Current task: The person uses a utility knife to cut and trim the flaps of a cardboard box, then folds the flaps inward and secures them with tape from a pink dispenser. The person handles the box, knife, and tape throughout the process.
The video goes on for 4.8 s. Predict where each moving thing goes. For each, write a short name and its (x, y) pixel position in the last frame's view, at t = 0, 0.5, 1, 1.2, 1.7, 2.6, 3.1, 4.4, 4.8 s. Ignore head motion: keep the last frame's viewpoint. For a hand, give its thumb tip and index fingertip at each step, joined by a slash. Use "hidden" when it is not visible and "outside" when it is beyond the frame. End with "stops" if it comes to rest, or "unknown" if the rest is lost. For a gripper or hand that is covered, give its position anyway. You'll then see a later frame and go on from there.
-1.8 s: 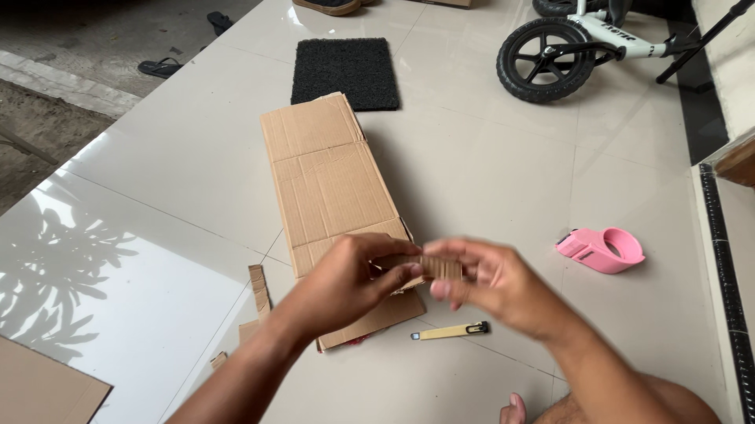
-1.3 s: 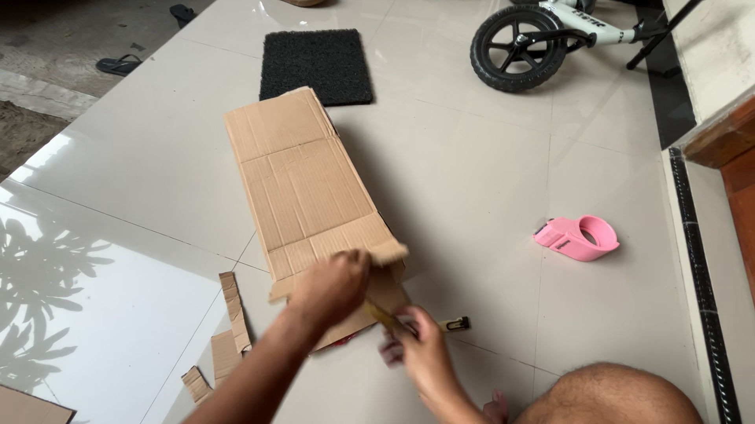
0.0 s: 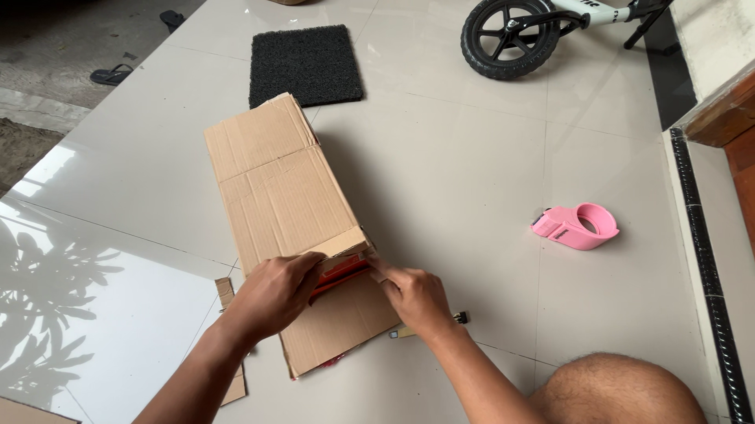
long brown cardboard box: (293, 224) (292, 229) (292, 228) (288, 229) (291, 230) (274, 245) (269, 236) (335, 221) (326, 195)
left hand: (321, 267)/(323, 262) (320, 293)/(323, 283) (311, 291)/(313, 276) (312, 292)/(315, 278) (311, 301)/(316, 291) (348, 327)/(352, 335) (331, 318)/(330, 324) (317, 331)/(309, 323) (262, 301)/(263, 299)
right hand: (385, 276)/(366, 252) (378, 287)/(364, 260) (377, 280)/(365, 259) (375, 274)/(361, 257) (362, 296)/(356, 271) (354, 316)/(361, 311) (310, 225)/(300, 209) (391, 183)/(391, 170) (409, 158)/(440, 128)

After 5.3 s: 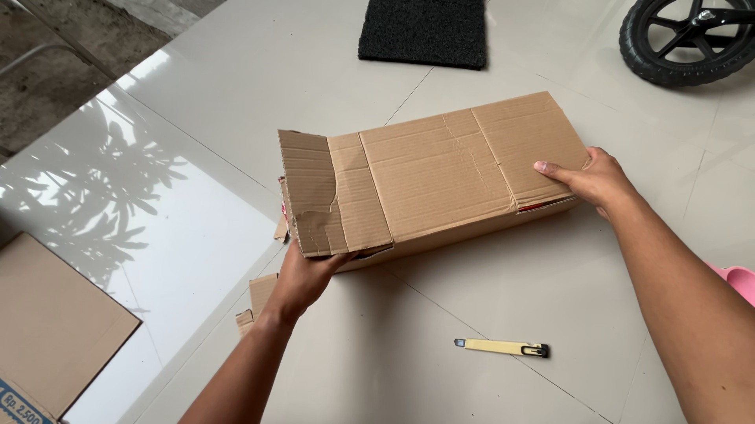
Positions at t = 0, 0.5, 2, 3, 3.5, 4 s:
long brown cardboard box: (431, 179) (430, 180) (437, 183) (443, 176) (457, 187) (453, 183)
left hand: (357, 248)/(344, 229) (365, 249)/(338, 221) (352, 255)/(330, 226) (366, 280)/(373, 249) (395, 273)/(396, 250) (341, 177)/(324, 173)
right hand: (535, 168)/(585, 153) (535, 169)/(588, 154) (487, 193)/(509, 151) (388, 265)/(380, 228) (411, 292)/(424, 242) (413, 302)/(424, 243)

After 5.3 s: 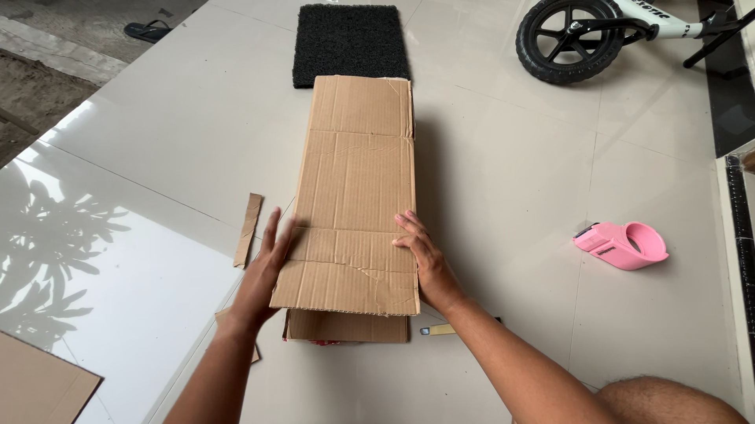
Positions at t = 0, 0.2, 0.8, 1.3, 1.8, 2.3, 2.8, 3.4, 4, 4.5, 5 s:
left hand: (303, 276)/(303, 224) (297, 252)/(305, 224) (307, 275)/(306, 223) (297, 286)/(277, 225) (299, 339)/(285, 315) (317, 325)/(312, 318) (329, 330)/(303, 320) (331, 325)/(307, 315) (328, 332)/(309, 319) (262, 285)/(253, 269) (314, 273)/(310, 246)
right hand: (407, 248)/(396, 247) (404, 248)/(396, 245) (404, 236)/(395, 236) (434, 247)/(398, 217) (436, 312)/(434, 291) (381, 328)/(377, 303) (389, 320)/(380, 314) (385, 320)/(383, 309) (388, 323)/(391, 316) (430, 248)/(436, 231) (394, 262)/(405, 228)

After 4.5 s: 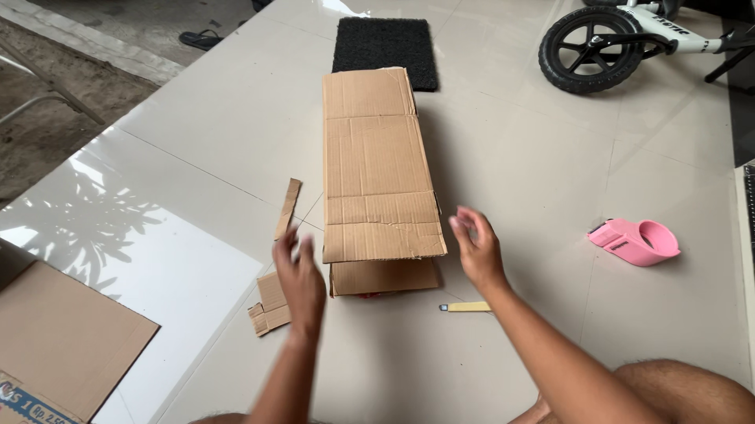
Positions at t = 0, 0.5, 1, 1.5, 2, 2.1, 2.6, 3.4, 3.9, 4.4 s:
pink tape dispenser: (635, 240) (635, 240) (635, 240) (635, 240) (635, 240) (635, 240) (635, 240) (635, 240) (633, 238) (580, 202)
left hand: (306, 240)/(296, 230) (348, 238)/(346, 214) (357, 222)/(344, 213) (356, 221)/(344, 209) (355, 222)/(345, 195) (356, 224)/(346, 195) (361, 233)/(343, 196) (362, 230)/(343, 192) (363, 233)/(341, 194) (366, 247)/(342, 192)
right hand: (453, 222)/(459, 210) (419, 235)/(430, 206) (415, 225)/(429, 203) (417, 224)/(431, 205) (419, 226)/(432, 205) (419, 227)/(433, 204) (417, 233)/(433, 204) (453, 237)/(452, 202) (640, 260)/(657, 241) (591, 219)/(608, 204)

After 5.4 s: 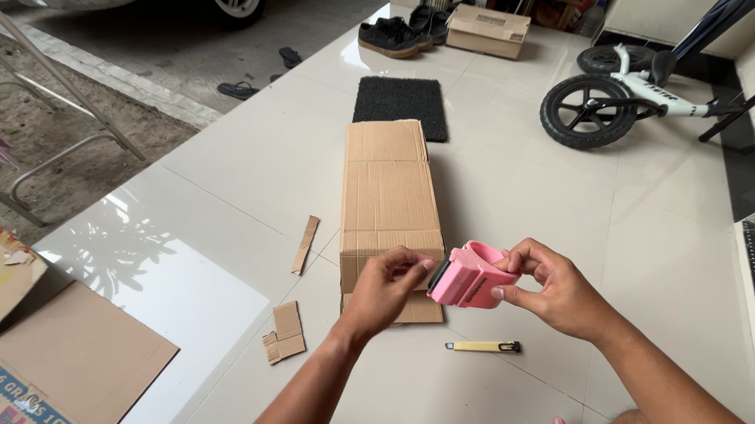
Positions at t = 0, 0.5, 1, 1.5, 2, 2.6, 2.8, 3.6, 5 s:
pink tape dispenser: (474, 277) (471, 272) (484, 287) (503, 301) (507, 297) (493, 285) (475, 258) (530, 276) (530, 276)
strip of clear tape: hidden hidden (424, 254) (424, 261) (421, 255) hidden hidden (456, 223) (473, 292)
left hand: (432, 263)/(433, 266) (424, 250)/(426, 261) (412, 246)/(409, 255) (400, 234)/(392, 239) (386, 228)/(379, 234) (446, 260)/(448, 262) (475, 259)/(476, 261) (440, 218)/(441, 217) (421, 274)/(442, 260)
right hand: (496, 293)/(512, 278) (487, 277)/(478, 254) (483, 277)/(480, 263) (498, 296)/(499, 283) (501, 289)/(502, 278) (474, 276)/(491, 265) (481, 265)/(490, 256) (505, 217)/(481, 185) (486, 287)/(494, 292)

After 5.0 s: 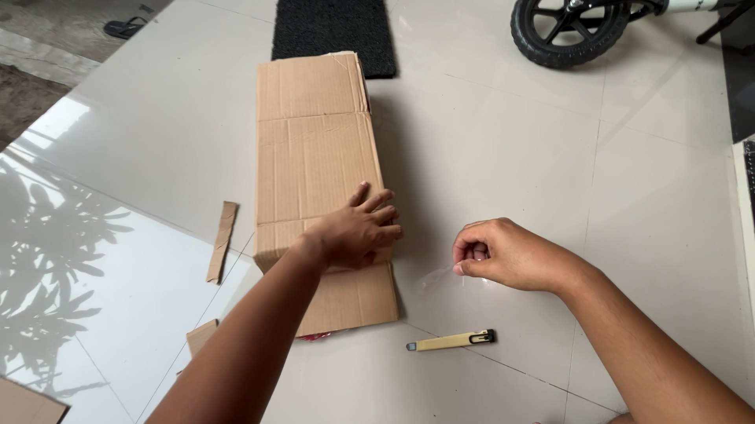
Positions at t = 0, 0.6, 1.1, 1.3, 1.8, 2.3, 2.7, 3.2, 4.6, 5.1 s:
strip of clear tape: (439, 278) (399, 261) (398, 255) (395, 253) (390, 248) (387, 248) (386, 248) (393, 240) (392, 239) hidden
left hand: (378, 253)/(402, 231) (383, 247)/(395, 232) (380, 251)/(394, 233) (379, 249)/(392, 232) (384, 249)/(391, 230) (387, 250)/(392, 230) (382, 265)/(393, 227) (378, 249)/(393, 222) (379, 243)/(395, 221) (384, 230)/(396, 202)
right hand: (454, 270)/(465, 274) (406, 261)/(415, 258) (406, 258)/(415, 258) (403, 257)/(412, 254) (400, 252)/(411, 247) (394, 249)/(413, 245) (391, 250)/(413, 244) (408, 244)/(413, 232) (409, 227)/(393, 215) (397, 232)/(401, 217)

